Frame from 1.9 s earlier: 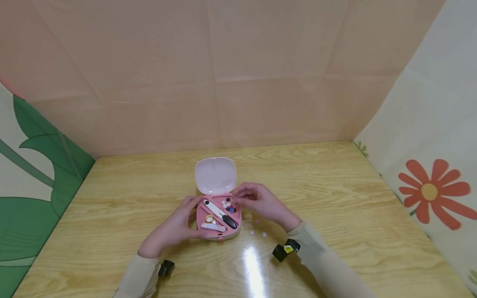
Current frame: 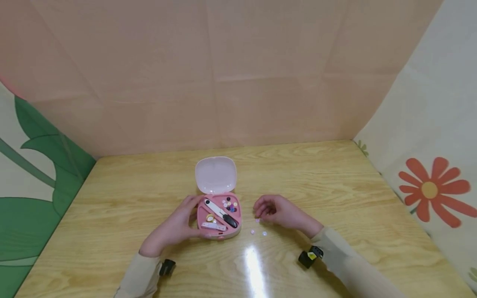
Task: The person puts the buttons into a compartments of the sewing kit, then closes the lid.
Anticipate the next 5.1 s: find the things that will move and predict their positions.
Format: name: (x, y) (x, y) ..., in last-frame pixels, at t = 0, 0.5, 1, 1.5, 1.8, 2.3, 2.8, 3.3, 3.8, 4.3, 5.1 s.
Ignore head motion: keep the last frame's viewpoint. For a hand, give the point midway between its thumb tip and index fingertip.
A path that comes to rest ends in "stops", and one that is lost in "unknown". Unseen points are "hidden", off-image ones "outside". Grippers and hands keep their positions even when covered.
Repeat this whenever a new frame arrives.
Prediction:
small pale pink button: (257, 221) (257, 220) (257, 220) (257, 221) (257, 221) (257, 220) (259, 219) (262, 213) (260, 209) (257, 206) (249, 204)
right hand: (266, 216) (265, 217) (265, 217) (265, 217) (265, 218) (265, 217) (266, 216) (269, 209) (268, 205) (267, 202) (258, 199)

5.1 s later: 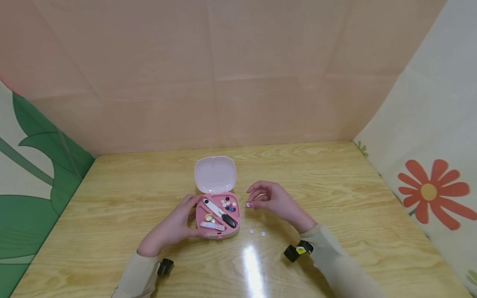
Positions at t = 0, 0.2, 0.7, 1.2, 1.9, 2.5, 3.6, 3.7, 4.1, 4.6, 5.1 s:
small pale pink button: (248, 204) (246, 204) (242, 204) (238, 204) (236, 205) (236, 208) (238, 213) stops
right hand: (258, 199) (255, 198) (251, 198) (247, 199) (244, 200) (244, 202) (254, 202) (256, 202) (260, 204) (269, 215) (273, 218)

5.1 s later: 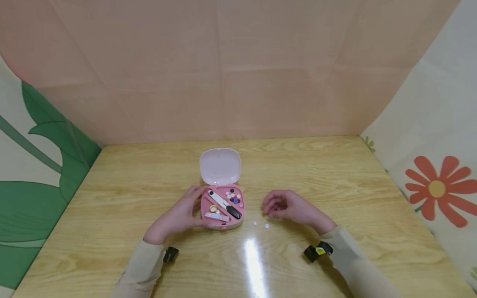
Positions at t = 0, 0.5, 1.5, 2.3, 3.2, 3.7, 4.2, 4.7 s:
small white button: (267, 226) (267, 226) (267, 225) (267, 218) (267, 218) stops

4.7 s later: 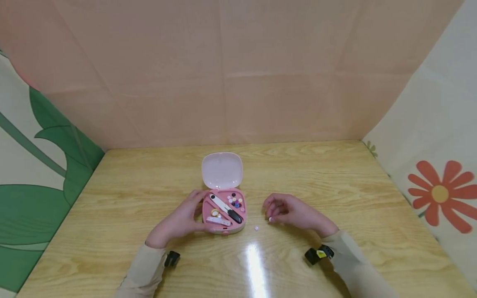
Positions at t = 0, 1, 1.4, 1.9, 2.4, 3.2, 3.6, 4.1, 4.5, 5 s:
small white button: (270, 219) (263, 202) (257, 196) (252, 195) (244, 195) (239, 196) (238, 198) stops
right hand: (276, 215) (271, 197) (265, 191) (260, 189) (252, 190) (248, 192) stops

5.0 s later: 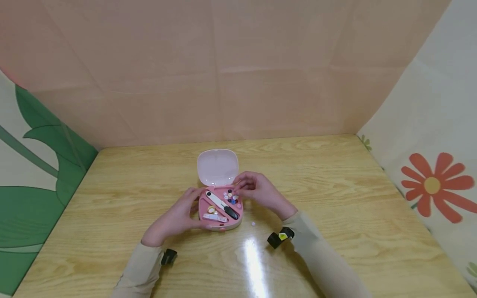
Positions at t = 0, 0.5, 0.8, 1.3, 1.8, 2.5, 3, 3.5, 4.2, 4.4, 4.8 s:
right hand: (243, 189) (245, 189) (248, 189) (254, 190) (261, 195) (264, 207) (263, 215) (262, 217) stops

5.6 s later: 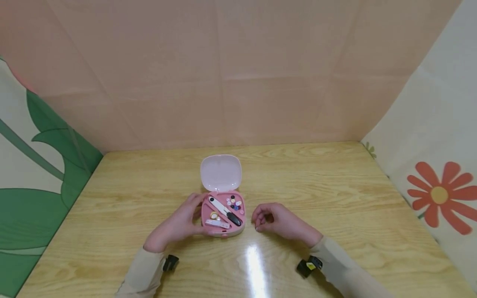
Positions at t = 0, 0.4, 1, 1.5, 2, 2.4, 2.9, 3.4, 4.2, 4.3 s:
small pale pink button: (256, 228) (259, 226) (257, 217) (254, 208) (247, 201) (242, 200) (237, 200) stops
right hand: (264, 226) (265, 222) (265, 213) (262, 203) (255, 194) (251, 195) (246, 195) stops

